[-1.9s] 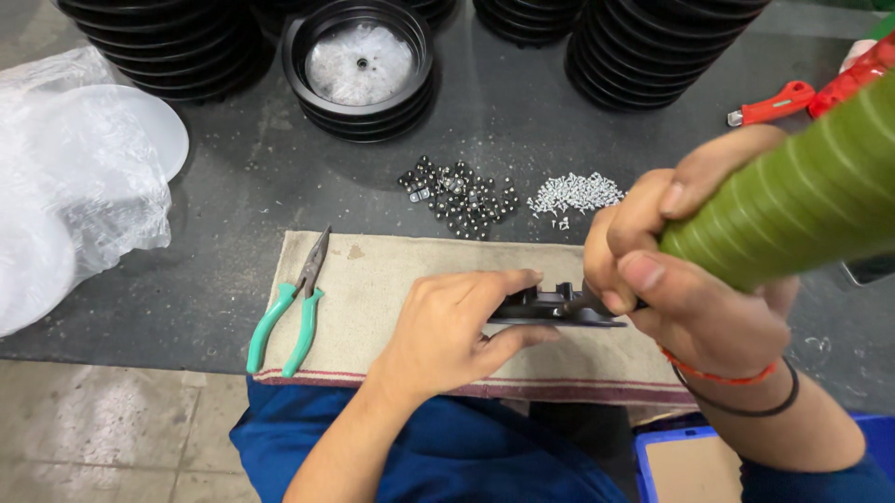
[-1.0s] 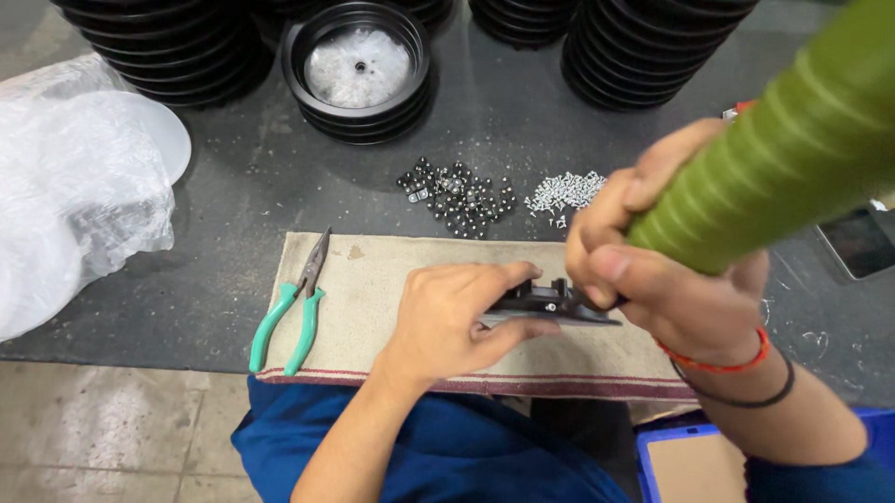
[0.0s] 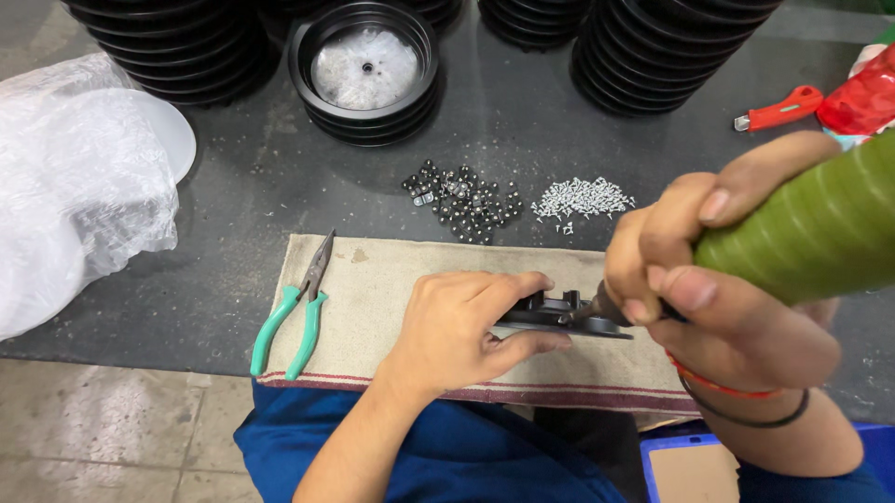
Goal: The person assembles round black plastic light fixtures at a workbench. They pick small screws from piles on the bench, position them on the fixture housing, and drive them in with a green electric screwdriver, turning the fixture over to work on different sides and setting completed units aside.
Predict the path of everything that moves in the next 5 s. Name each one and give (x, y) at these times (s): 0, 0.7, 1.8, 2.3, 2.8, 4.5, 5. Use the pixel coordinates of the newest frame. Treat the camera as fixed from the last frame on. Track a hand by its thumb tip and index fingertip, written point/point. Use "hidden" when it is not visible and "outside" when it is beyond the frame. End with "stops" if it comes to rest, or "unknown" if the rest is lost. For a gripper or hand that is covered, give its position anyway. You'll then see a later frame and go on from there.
green electric screwdriver: (811, 231) (812, 224) (809, 123) (613, 9) stops
round black light fixture with white cover: (555, 317) (555, 309) (537, 312) (607, 377) outside hidden hidden
left hand: (559, 345)/(540, 285) (557, 334)/(537, 273) (531, 337)/(508, 279) (523, 373)/(527, 326) outside (517, 331)/(513, 300) (450, 338)/(458, 323)
right hand: (692, 277)/(732, 195) (692, 273)/(733, 187) (764, 224)/(745, 136) (671, 373)/(657, 351) outside unknown

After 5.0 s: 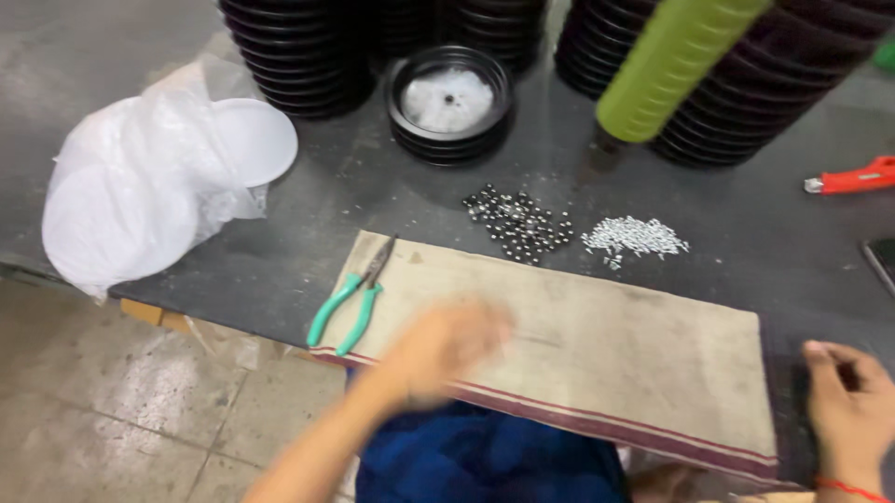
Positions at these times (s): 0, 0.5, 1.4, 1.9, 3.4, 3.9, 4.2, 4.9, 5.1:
green electric screwdriver: (678, 56) (678, 56) (819, 191) (798, 261) (759, 275) (757, 258) (769, 249) (755, 225) (788, 249)
round black fixture housing: (449, 95) (453, 91) (545, 351) (550, 337) stops
small dark clamp with screws: hidden hidden hidden hidden hidden (493, 255) (494, 245) (520, 267) (530, 280)
left hand: (486, 352)/(496, 339) (468, 123)/(463, 110) (536, 370)/(523, 316) (575, 418)/(524, 315) (509, 255)/(508, 246) (500, 258)/(498, 247) (498, 249)/(494, 241) (524, 269)/(521, 260) (556, 318)/(553, 310)
right hand: (815, 350)/(819, 354) (807, 347)/(804, 346) (746, 244)/(750, 183) (705, 292)/(697, 245) (621, 282)/(650, 258) (604, 272)/(636, 250) (620, 265)/(648, 245) (620, 262)/(646, 239) (655, 265)/(684, 242)

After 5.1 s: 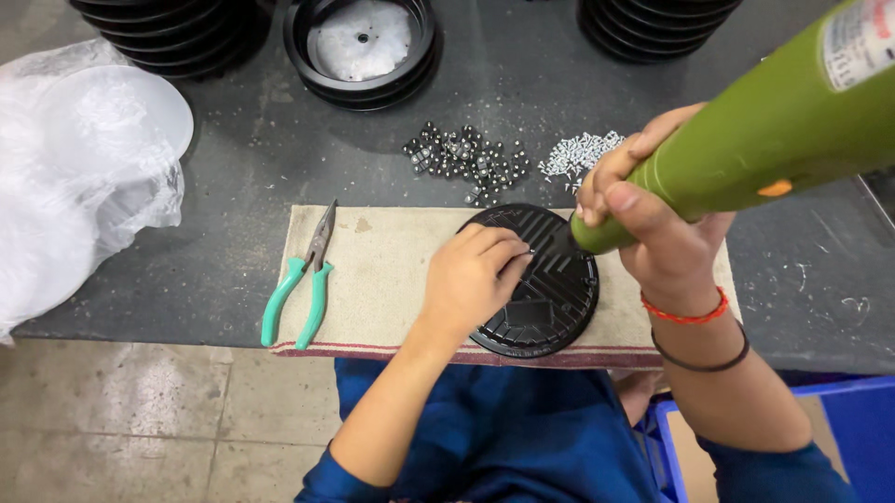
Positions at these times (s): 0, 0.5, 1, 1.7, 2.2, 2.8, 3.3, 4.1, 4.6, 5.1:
green electric screwdriver: (748, 140) (749, 145) (708, 144) (684, 143) (690, 163) (665, 186) (621, 164) (711, 130) (640, 16) (640, 16)
round black fixture housing: (523, 279) (523, 279) (523, 279) (523, 279) (523, 279) (524, 279) (526, 280) (547, 312) (507, 264) (497, 266)
white diffuser disc: (120, 122) (120, 122) (120, 122) (120, 122) (120, 122) (120, 122) (120, 122) (120, 122) (120, 122) (136, 133)
small dark clamp with screws: (492, 222) (525, 255) (527, 256) (526, 253) (526, 257) (526, 257) (526, 257) (536, 289) hidden hidden
left hand: (524, 256)/(520, 249) (517, 265)/(517, 254) (516, 267)/(519, 256) (518, 264)/(520, 255) (494, 253)/(498, 237) (511, 268)/(504, 231) (487, 258)/(500, 222) (528, 375)/(532, 318) (444, 226)/(436, 204) (215, 158)/(201, 136)
right hand: (618, 188)/(646, 156) (597, 198)/(624, 167) (579, 194)/(609, 166) (571, 192)/(602, 162) (581, 187)/(610, 160) (590, 191)/(617, 166) (577, 196)/(605, 171) (739, 102)/(707, 87) (623, 216)/(622, 204) (597, 235)/(597, 226)

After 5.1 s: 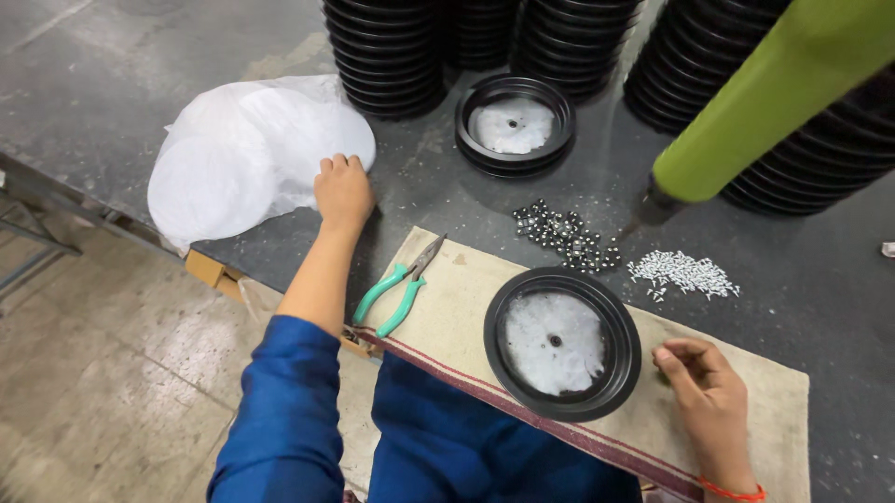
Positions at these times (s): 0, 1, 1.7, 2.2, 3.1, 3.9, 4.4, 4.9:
round black fixture housing: (562, 344) (562, 344) (543, 335) (581, 371) (588, 357) (601, 389) (606, 410) (590, 411)
white diffuser disc: (324, 141) (591, 379) (613, 393) (597, 410) (606, 413) (616, 406) (615, 437) hidden
left hand: (364, 175)/(362, 157) (558, 420)/(584, 391) (490, 316)/(498, 280) (539, 393)/(542, 380) (556, 388)/(569, 343) (578, 429)/(582, 374) (567, 438)/(591, 389) (572, 433)/(595, 376)
right hand: (666, 355)/(668, 346) (628, 419)/(633, 390) (684, 411)/(691, 399) (636, 393)/(658, 370) (658, 441)/(669, 419) (616, 418)/(660, 404) (612, 424)/(674, 357) (597, 435)/(624, 385)

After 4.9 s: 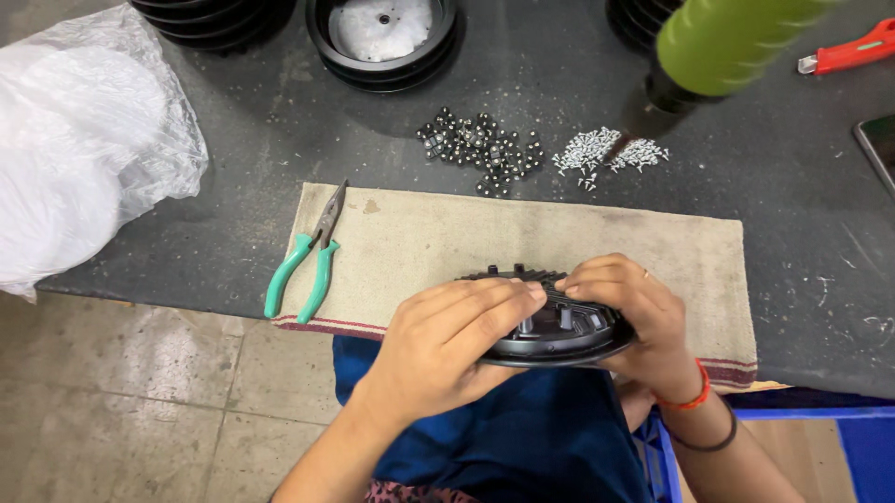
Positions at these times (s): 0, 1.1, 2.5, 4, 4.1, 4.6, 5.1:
green electric screwdriver: (727, 39) (727, 39) (727, 39) outside outside outside outside
round black fixture housing: (545, 321) (557, 305) (551, 304) (557, 261) (557, 261) (557, 256) (475, 240)
white diffuser disc: hidden hidden (549, 332) (577, 281) (577, 280) (582, 276) (475, 262)
left hand: (528, 357)/(536, 298) (559, 341)/(533, 288) (552, 337)/(542, 281) (571, 292)/(530, 238) (571, 291)/(532, 237) (573, 281)/(535, 227) (404, 254)/(398, 215)
right hand: (557, 343)/(572, 289) (603, 204)/(605, 191) (605, 334)/(589, 313) (777, 191)/(765, 145) (763, 192)/(757, 146) (692, 188)/(721, 133) (566, 266)/(591, 184)

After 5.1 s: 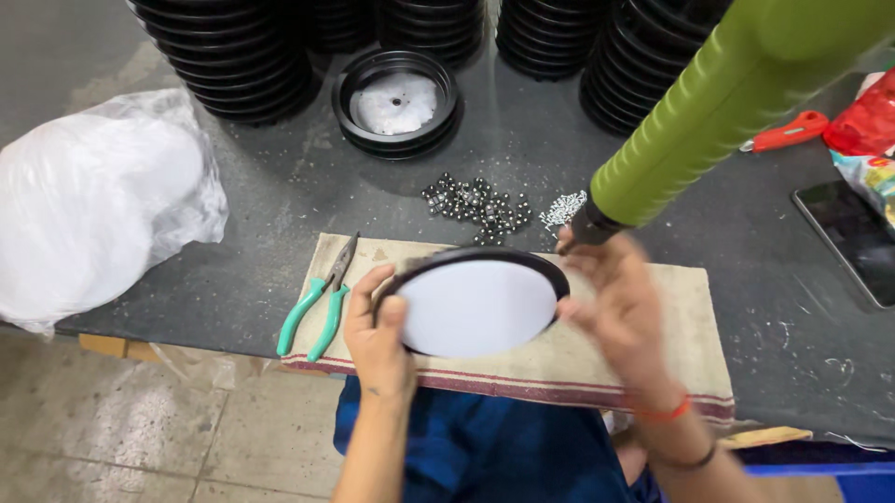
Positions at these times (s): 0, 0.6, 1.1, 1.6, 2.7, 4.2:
green electric screwdriver: (727, 91) (727, 91) (727, 91) (727, 91) (727, 91) (797, 169)
round black fixture housing: (473, 286) (535, 350) (531, 365) (546, 343) (541, 344) (548, 317)
white diffuser disc: (473, 307) (533, 379) hidden hidden hidden hidden
left hand: (408, 298)/(402, 264) (528, 389)/(516, 318) (535, 402)/(523, 343) (542, 374)/(536, 315) (542, 373)/(530, 312) (561, 347)/(542, 287)
right hand: (556, 308)/(574, 237) (547, 378)/(549, 319) (546, 383)/(550, 338) (591, 234)/(592, 223) (598, 340)/(596, 321) (696, 204)/(706, 157)

